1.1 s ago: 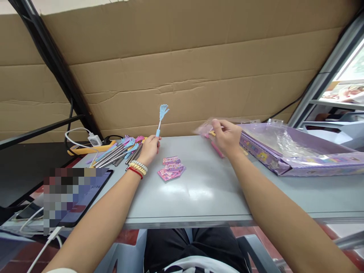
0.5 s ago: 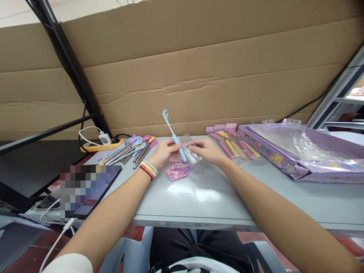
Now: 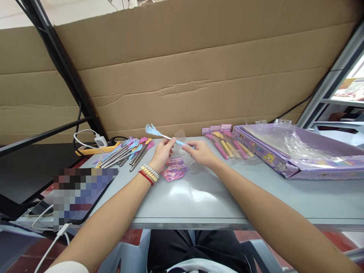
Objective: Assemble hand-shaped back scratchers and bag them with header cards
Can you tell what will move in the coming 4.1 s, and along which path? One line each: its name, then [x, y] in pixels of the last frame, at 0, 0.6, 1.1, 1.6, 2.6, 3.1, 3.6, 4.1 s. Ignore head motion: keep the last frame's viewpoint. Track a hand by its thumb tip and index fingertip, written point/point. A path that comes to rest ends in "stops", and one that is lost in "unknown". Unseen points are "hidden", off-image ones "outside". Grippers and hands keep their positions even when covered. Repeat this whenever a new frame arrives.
blue hand-shaped back scratcher: [169, 138] [177, 126] [189, 124] [184, 132] [188, 144] stops
clear plastic bag: [183, 148] [178, 151] [159, 139] [163, 134] [151, 134] [153, 134] [156, 134] [159, 136]
left hand: [177, 137]/[173, 144] [178, 139]/[179, 136] [155, 129]/[157, 128] [168, 131]/[169, 129] [162, 134]/[161, 138] [164, 133]/[163, 136] [158, 130]/[165, 136] [166, 133]/[170, 138]
right hand: [181, 146]/[183, 152] [183, 138]/[187, 151] [189, 138]/[195, 143] [180, 153]/[190, 153] [189, 150]/[205, 153] [188, 150]/[204, 153] [188, 153]/[203, 155] [188, 152]/[202, 156]

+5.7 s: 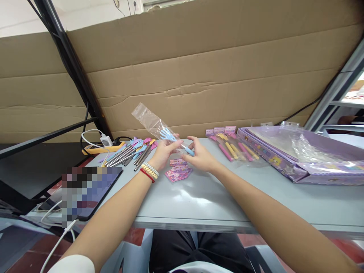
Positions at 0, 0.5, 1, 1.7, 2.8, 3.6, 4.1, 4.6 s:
blue hand-shaped back scratcher: [179, 143] [178, 144] [169, 140] [167, 141] [170, 138] [170, 136] [163, 134] [169, 133]
clear plastic bag: [155, 124] [153, 122] [149, 132] [159, 134] [167, 135] [167, 131] [161, 133] [166, 128]
left hand: [181, 140]/[180, 136] [178, 135]/[179, 139] [164, 130]/[166, 134] [169, 132]/[170, 138] [180, 138]/[181, 145] [184, 144]/[182, 145] [175, 140]/[170, 139] [181, 143]/[176, 139]
right hand: [181, 155]/[186, 138] [183, 159]/[185, 136] [188, 156]/[188, 141] [185, 160]/[185, 152] [182, 158]/[185, 147] [187, 158]/[179, 143] [183, 172]/[179, 155] [184, 159]/[183, 161]

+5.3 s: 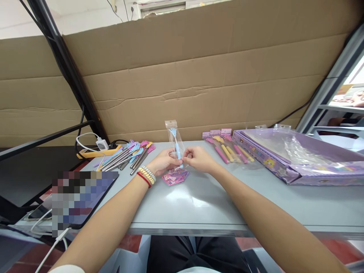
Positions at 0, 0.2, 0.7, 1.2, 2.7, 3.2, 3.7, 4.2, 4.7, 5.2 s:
blue hand-shaped back scratcher: [177, 146] [177, 148] [171, 140] [173, 137] [182, 140] [183, 143] [183, 145] [186, 149] [182, 148] [180, 148]
clear plastic bag: [176, 143] [176, 145] [170, 136] [175, 133] [184, 138] [185, 140] [187, 142] [189, 147] [186, 147] [184, 147]
pink and purple header card: [174, 166] [174, 166] [174, 166] [174, 166] [181, 165] [192, 160] [210, 135] [215, 133] [220, 135] [218, 136]
left hand: [186, 162]/[183, 153] [187, 163]/[184, 156] [180, 154]/[175, 147] [172, 157]/[173, 148] [177, 159]/[179, 153] [178, 163]/[178, 156] [173, 161]/[176, 160] [171, 159]/[175, 161] [168, 157]/[170, 150] [169, 157]/[168, 148]
right hand: [183, 159]/[185, 161] [183, 161]/[186, 162] [183, 159]/[186, 160] [177, 168]/[177, 164] [180, 167]/[178, 162] [188, 160]/[196, 162] [208, 138]/[210, 141] [215, 136]/[215, 137] [218, 135]/[220, 131] [215, 135]/[220, 133]

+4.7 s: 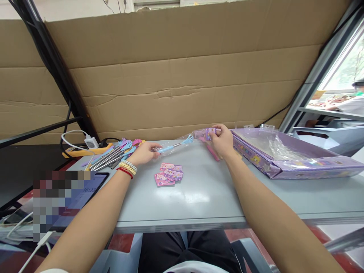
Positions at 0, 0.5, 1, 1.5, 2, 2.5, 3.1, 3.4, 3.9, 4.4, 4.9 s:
pink and purple header card: [212, 133] [209, 134] [209, 134] [212, 133] [213, 132] [212, 132] [206, 132] [202, 135] stops
right hand: [210, 133]/[211, 129] [206, 134]/[211, 132] [208, 134]/[209, 131] [214, 132]/[212, 129] [212, 131]/[215, 129] [212, 130]/[213, 130] [209, 130]/[209, 135] [204, 137]/[206, 138] [204, 141]/[204, 138] [203, 135]/[202, 134] [201, 138]/[203, 140]

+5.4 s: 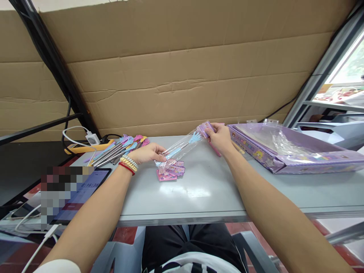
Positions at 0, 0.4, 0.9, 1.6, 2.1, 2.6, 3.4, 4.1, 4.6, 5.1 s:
blue hand-shaped back scratcher: [181, 148] [172, 135] [177, 139] [177, 138] [175, 136] [194, 133] [229, 137] [230, 139] [227, 139] [230, 140]
clear plastic bag: [183, 146] [174, 129] [178, 135] [174, 131] [173, 130] [193, 131] [228, 136] [229, 138] stops
pink and purple header card: [205, 130] [180, 100] [178, 110] [169, 108] [167, 108] [187, 119] [219, 124] stops
left hand: [169, 162]/[170, 162] [173, 151]/[171, 148] [180, 157]/[172, 155] [180, 143]/[176, 155] [182, 147]/[176, 155] [168, 147]/[168, 151] [167, 149]/[168, 151] stops
right hand: [203, 128]/[203, 129] [187, 139]/[195, 133] [179, 162]/[180, 160] [171, 157]/[186, 159] [176, 155]/[186, 158] [198, 143]/[204, 146] [231, 139]/[240, 142] [235, 146]/[236, 147] [229, 142]/[232, 142] [244, 128]/[240, 130]

